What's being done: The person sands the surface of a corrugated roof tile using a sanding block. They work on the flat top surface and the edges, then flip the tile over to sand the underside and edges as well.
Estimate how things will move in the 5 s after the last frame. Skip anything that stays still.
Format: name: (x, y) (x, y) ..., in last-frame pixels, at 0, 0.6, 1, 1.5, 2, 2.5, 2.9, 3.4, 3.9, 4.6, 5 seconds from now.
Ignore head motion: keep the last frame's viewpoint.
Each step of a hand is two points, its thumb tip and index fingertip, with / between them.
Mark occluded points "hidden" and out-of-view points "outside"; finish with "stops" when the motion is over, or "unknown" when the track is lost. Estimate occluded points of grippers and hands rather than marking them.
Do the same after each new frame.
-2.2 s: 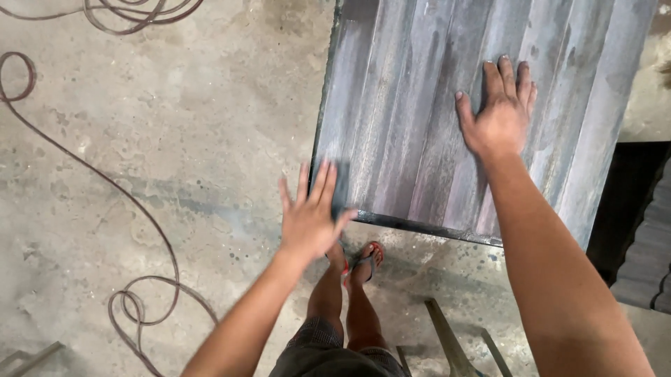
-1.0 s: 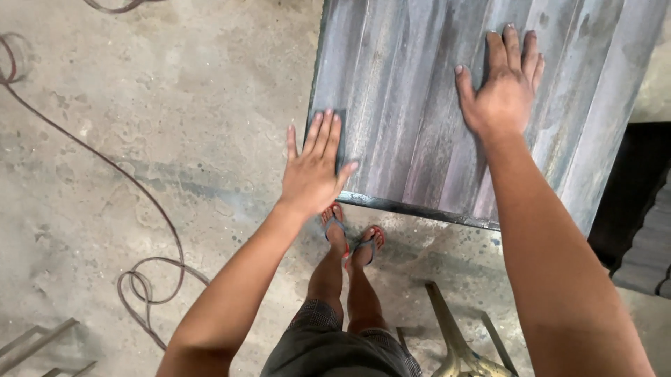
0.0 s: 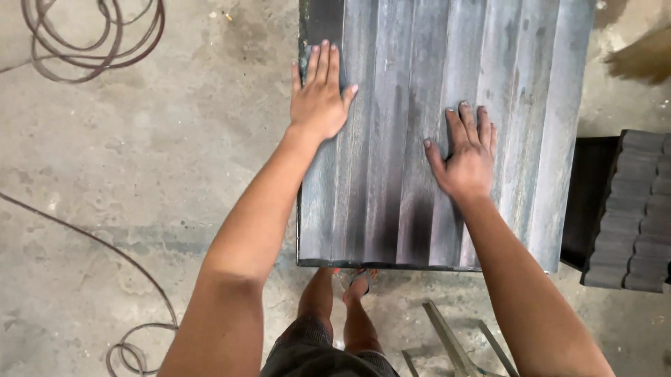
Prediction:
dark gray folded sandpaper pad: (319, 65) (323, 113) (326, 89) (327, 64) (329, 13) (327, 8) (326, 2) (309, 25) (305, 6) (302, 156) (272, 341)
left hand: (354, 92)/(335, 58) (351, 124)/(333, 87) (351, 103)/(336, 64) (355, 75)/(338, 38) (363, 32)/outside (357, 37)/(338, 2) (357, 29)/outside (345, 46)/(324, 12) (347, 21)/outside (319, 174)/(307, 135) (278, 362)/(273, 326)

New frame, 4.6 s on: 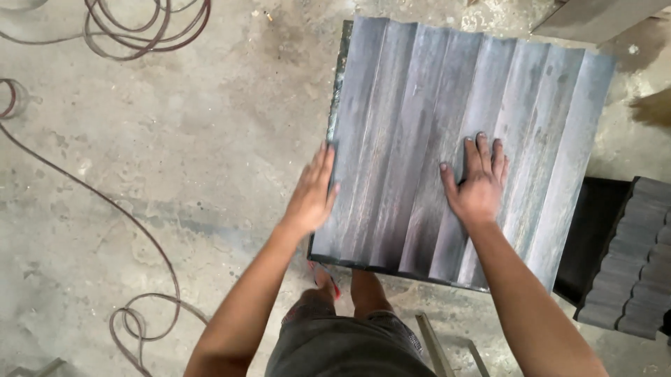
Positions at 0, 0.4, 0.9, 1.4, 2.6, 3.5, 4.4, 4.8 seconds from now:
dark gray folded sandpaper pad: (326, 165) (276, 328) (386, 309) (513, 278) (369, 79) (346, 13) (384, 354) outside
left hand: (339, 184)/(333, 148) (278, 349)/(278, 315) (378, 310)/(383, 293) (380, 203)/(366, 157) (289, 262)/(302, 239) (259, 274)/(277, 250) (300, 211)/(334, 193) (303, 308)/(330, 290)
right hand: (442, 168)/(468, 140) (439, 180)/(467, 154) (380, 319)/(396, 288) (505, 288)/(511, 291) (377, 102)/(364, 58) (367, 58)/(338, 5) (368, 365)/(380, 336) outside

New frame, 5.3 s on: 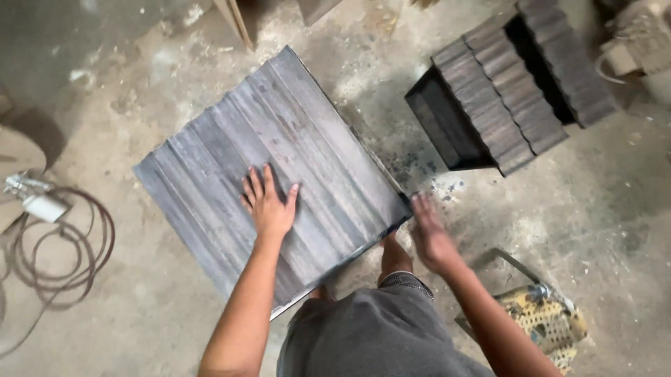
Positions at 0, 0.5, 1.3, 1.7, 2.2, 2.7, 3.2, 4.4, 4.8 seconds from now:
dark gray folded sandpaper pad: (413, 213) (315, 89) (320, 76) (326, 71) (311, 69) (385, 134) (337, 88) (414, 188) (283, 47)
left hand: (296, 188)/(268, 167) (303, 180)/(267, 165) (303, 173)/(268, 162) stops
right hand: (414, 228)/(413, 197) (313, 110)/(303, 84) (320, 89)/(312, 63) (321, 86)/(317, 57) (307, 85)/(303, 55) (390, 152)/(377, 128) (350, 121)/(339, 95) (416, 205)/(404, 174) (291, 72)/(286, 42)

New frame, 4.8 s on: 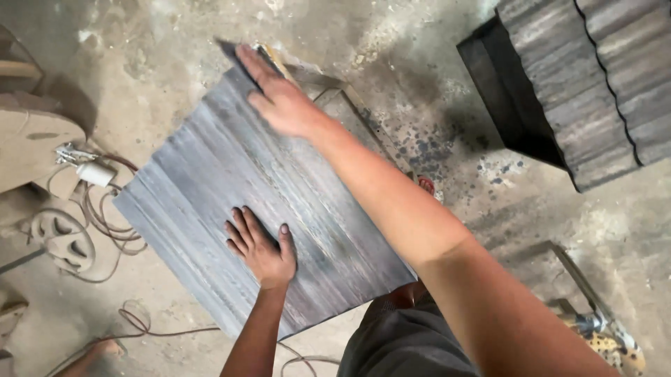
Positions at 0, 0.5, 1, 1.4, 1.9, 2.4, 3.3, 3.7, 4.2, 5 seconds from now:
dark gray folded sandpaper pad: (241, 63) (254, 36) (397, 221) (521, 319) (508, 262) (476, 181) (397, 286) (390, 281) (398, 278) (292, 334)
left hand: (285, 225)/(245, 208) (283, 226)/(243, 209) (285, 223)/(244, 206) (384, 272)/(383, 227) (275, 130)/(239, 102) (301, 315)/(272, 287) (247, 272)/(232, 240) (248, 273)/(234, 240) (248, 273)/(235, 242) (248, 267)/(235, 240)
right hand: (256, 100)/(245, 53) (263, 53)/(260, 32) (409, 232)/(397, 221) (530, 340)/(519, 318) (523, 266)/(510, 248) (500, 203)/(480, 189) (378, 295)/(412, 287) (363, 282)/(399, 280) (369, 278)/(405, 280) (275, 331)/(303, 328)

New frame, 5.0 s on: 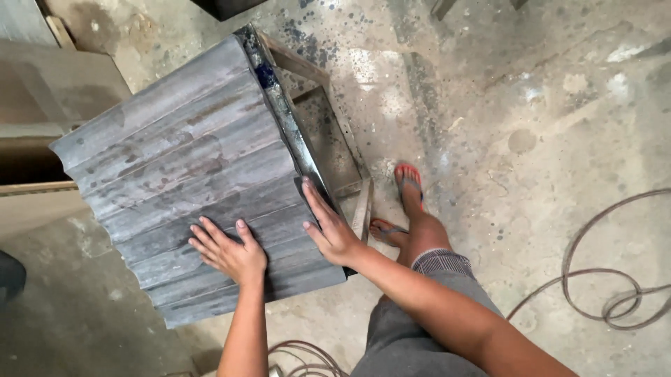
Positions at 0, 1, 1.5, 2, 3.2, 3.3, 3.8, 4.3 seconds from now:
dark gray folded sandpaper pad: (309, 199) (251, 81) (301, 187) (340, 267) (345, 282) (349, 288) (381, 299) (339, 253)
right hand: (302, 217)/(299, 181) (245, 106)/(254, 66) (295, 207)/(295, 175) (336, 284)/(334, 251) (341, 298)/(340, 267) (342, 300)/(341, 269) (378, 318)/(378, 293) (334, 279)/(334, 248)

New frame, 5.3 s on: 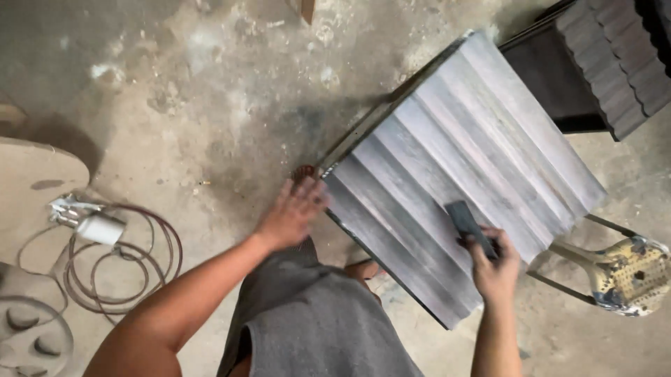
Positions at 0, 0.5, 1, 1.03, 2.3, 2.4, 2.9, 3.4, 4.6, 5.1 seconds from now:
dark gray folded sandpaper pad: (470, 229) (395, 148) (416, 268) (414, 278) (346, 225) (339, 216) (315, 188) (415, 293) (450, 347) (363, 232)
left hand: (319, 226)/(331, 201) (322, 202)/(313, 196) (386, 273)/(388, 256) (390, 282)/(397, 262) (361, 229)/(332, 213) (351, 218)/(323, 204) (333, 197)/(308, 181) (433, 299)/(402, 283) (470, 353)/(438, 341) (378, 241)/(351, 221)
right hand: (471, 238)/(478, 240) (397, 157)/(403, 156) (417, 266)/(424, 265) (415, 275)/(423, 272) (391, 194)/(393, 163) (391, 195)/(393, 164) (387, 198)/(391, 164) (389, 179)/(392, 151) (390, 177)/(392, 150) (386, 193)/(389, 165)

